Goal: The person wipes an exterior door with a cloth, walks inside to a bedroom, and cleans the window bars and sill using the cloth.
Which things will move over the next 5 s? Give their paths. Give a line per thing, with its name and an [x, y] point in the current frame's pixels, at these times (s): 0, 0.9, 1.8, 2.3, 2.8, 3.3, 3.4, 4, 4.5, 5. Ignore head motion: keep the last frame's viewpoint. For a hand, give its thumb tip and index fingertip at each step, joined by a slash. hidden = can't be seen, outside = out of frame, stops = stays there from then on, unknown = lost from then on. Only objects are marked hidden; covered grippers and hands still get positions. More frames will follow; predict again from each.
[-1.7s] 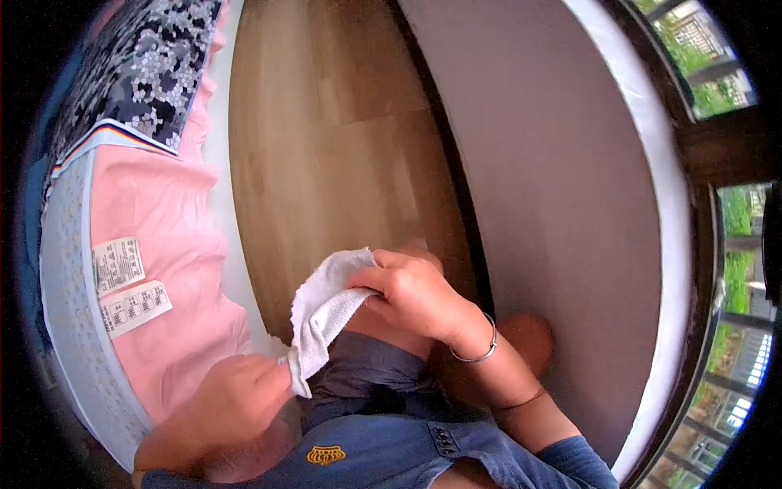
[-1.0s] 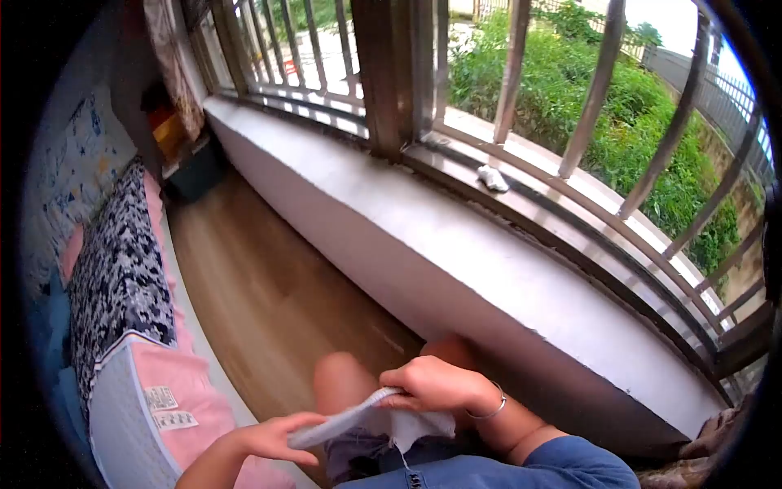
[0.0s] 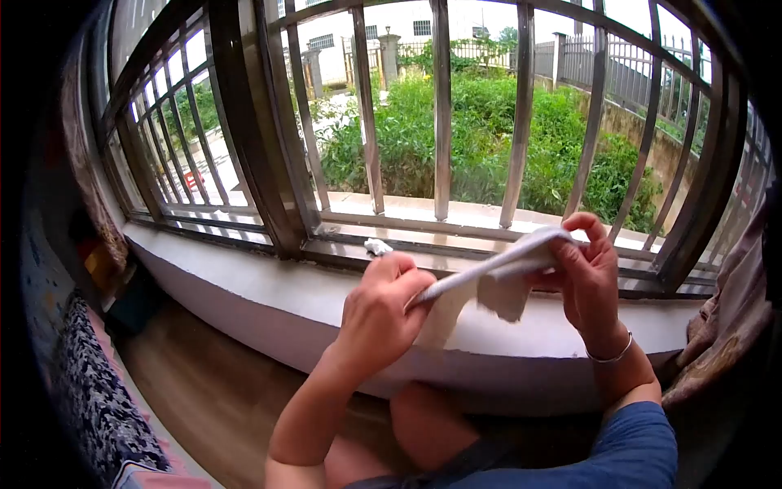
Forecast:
white cleaning cloth: [503, 271] [545, 49] [517, 2] [542, 46] [431, 40] [500, 84] [523, 113] [541, 159] [637, 152] [607, 206]
left hand: [427, 299]/[427, 285] [504, 100]/[507, 63] [512, 77]/[500, 22] [535, 162]/[534, 87] [454, 148]/[437, 84] [486, 195]/[487, 134] [494, 217]/[504, 166] [499, 255]/[520, 212] [579, 226]/[601, 184] [558, 264]/[575, 226]
right hand: [559, 238]/[561, 219] [505, 29]/outside outside [517, 40]/outside [390, 63]/[390, 19] [472, 100]/[470, 58] [499, 133]/[496, 95] [520, 182]/[518, 152] [622, 144]/[633, 112] [601, 203]/[608, 171]

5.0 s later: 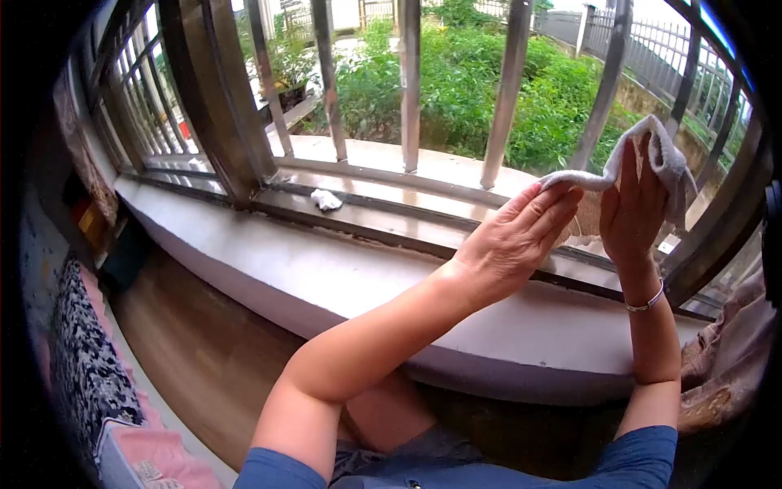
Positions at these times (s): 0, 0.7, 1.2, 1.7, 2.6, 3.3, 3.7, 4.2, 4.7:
white cleaning cloth: [617, 183] [476, 127] [454, 137] [459, 146] [339, 114] [369, 151] [344, 109] [378, 4] [439, 93]
left hand: [541, 246]/[570, 201] [437, 240]/[425, 181] [427, 237]/[413, 185] [424, 238]/[409, 186] [366, 204]/[334, 162] [385, 223]/[378, 195] [367, 207]/[348, 168] [379, 137]/[357, 68] [419, 228]/[416, 162]
right hand: [610, 179]/[625, 138] [448, 157]/[439, 103] [440, 155]/[435, 108] [453, 166]/[442, 119] [328, 137]/[299, 124] [353, 183]/[337, 172] [329, 150]/[295, 126] [344, 18]/outside [408, 129]/[387, 86]

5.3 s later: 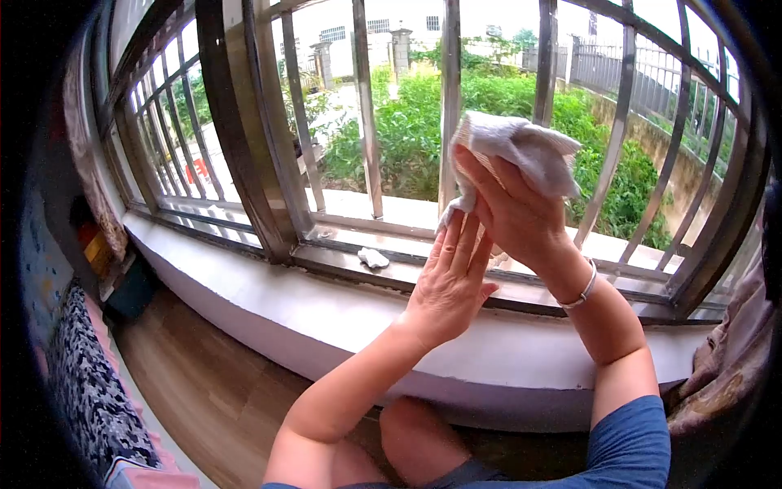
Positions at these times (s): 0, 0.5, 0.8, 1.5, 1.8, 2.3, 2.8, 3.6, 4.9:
white cleaning cloth: [507, 165] [452, 135] [444, 126] [641, 149] [651, 200] [597, 274] [614, 258] [610, 161] [601, 88]
left hand: [490, 287]/[494, 224] [477, 269]/[474, 210] [483, 258]/[476, 199] [581, 221]/[610, 168] [587, 252]/[618, 210] [542, 296]/[573, 260] [548, 297]/[576, 257] [544, 242]/[578, 192] [571, 215]/[592, 158]
right hand: [475, 198]/[461, 157] [427, 167]/[407, 133] [412, 162]/[396, 125] [656, 129]/[655, 94] [672, 200]/[685, 166] [638, 297]/[637, 286] [653, 271]/[654, 258] [602, 193]/[622, 136] [579, 94]/[588, 45]

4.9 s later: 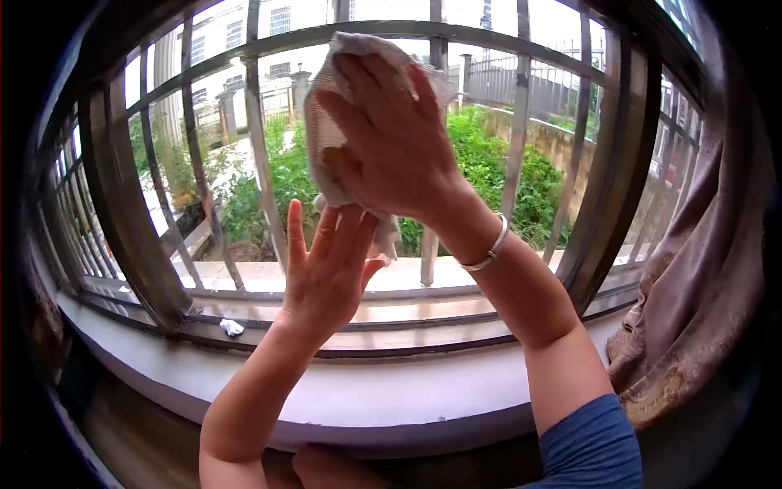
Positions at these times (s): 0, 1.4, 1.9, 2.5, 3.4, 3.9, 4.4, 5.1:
white cleaning cloth: [367, 128] [318, 100] [166, 143] [141, 174] [181, 195] [380, 249] [380, 268] [361, 276]
left hand: [374, 262]/[374, 203] [318, 238]/[297, 172] [213, 245]/[176, 198] [183, 249]/[150, 211] [223, 283]/[187, 238] [336, 320]/[325, 268] [344, 320]/[338, 279] [328, 319]/[322, 282]
right hand: [330, 149]/[328, 94] [287, 40]/outside [140, 107]/[141, 60] [115, 139]/[111, 105] [171, 167]/[152, 138] [400, 226]/[408, 177] [388, 265]/[383, 225] [369, 281]/[363, 243]

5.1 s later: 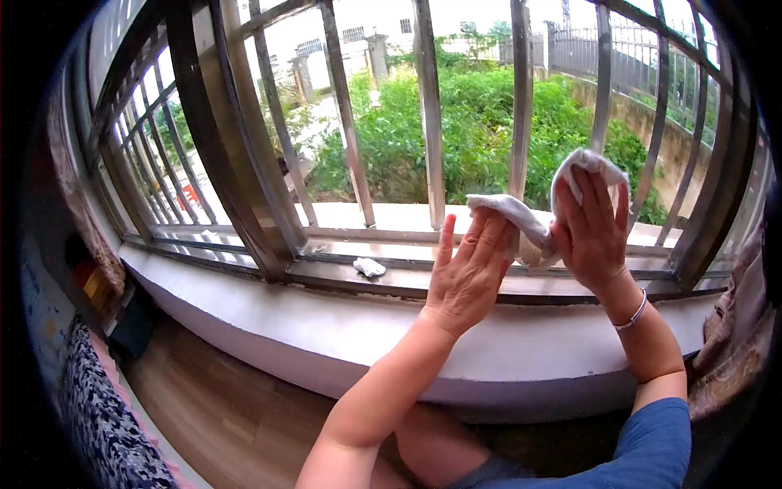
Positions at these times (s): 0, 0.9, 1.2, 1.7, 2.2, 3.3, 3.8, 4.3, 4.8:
white cleaning cloth: [550, 214] [537, 182] [513, 148] [558, 176] [554, 179] [435, 159] [409, 159] [364, 156] [329, 159]
left hand: [502, 260]/[504, 218] [501, 252]/[482, 204] [495, 249]/[475, 201] [501, 255]/[488, 204] unknown
right hand: [556, 220]/[558, 179] [555, 167]/[562, 119] [511, 126]/[505, 75] [573, 156]/[586, 110] [570, 163]/[587, 116] [428, 190]/[407, 149] [397, 192]/[377, 152] [344, 197]/[328, 161] [316, 206]/[297, 166]

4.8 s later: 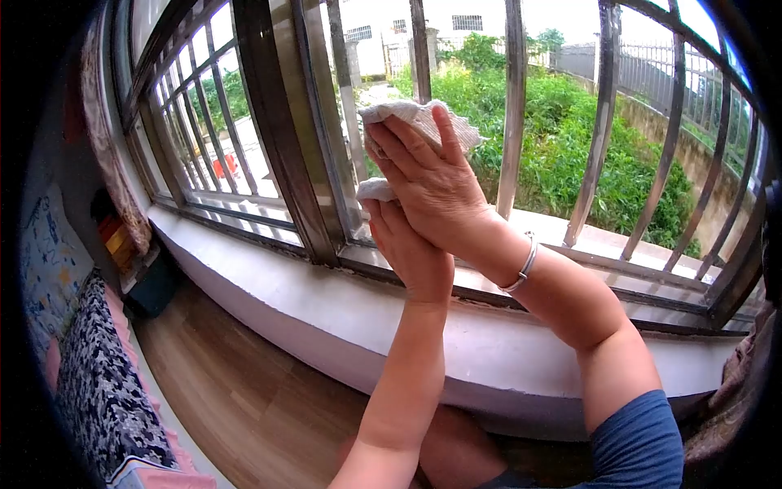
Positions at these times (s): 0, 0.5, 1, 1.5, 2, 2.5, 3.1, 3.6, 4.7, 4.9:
white cleaning cloth: [409, 141] [502, 142] [661, 243] [717, 211] [714, 152] [664, 244] [690, 202] [736, 149] [618, 243] [615, 241]
left hand: [446, 203]/[395, 179] [499, 227]/[474, 180] [598, 297]/[621, 249] [666, 252]/[696, 214] [675, 205]/[695, 158] [607, 274]/[628, 236] [632, 266]/[656, 221] [677, 218]/[706, 170] [569, 276]/[588, 231] [571, 279]/[587, 231]
right hand: [388, 189]/[374, 142] [483, 178]/[470, 127] [676, 247]/[693, 205] [738, 208]/[756, 181] unknown

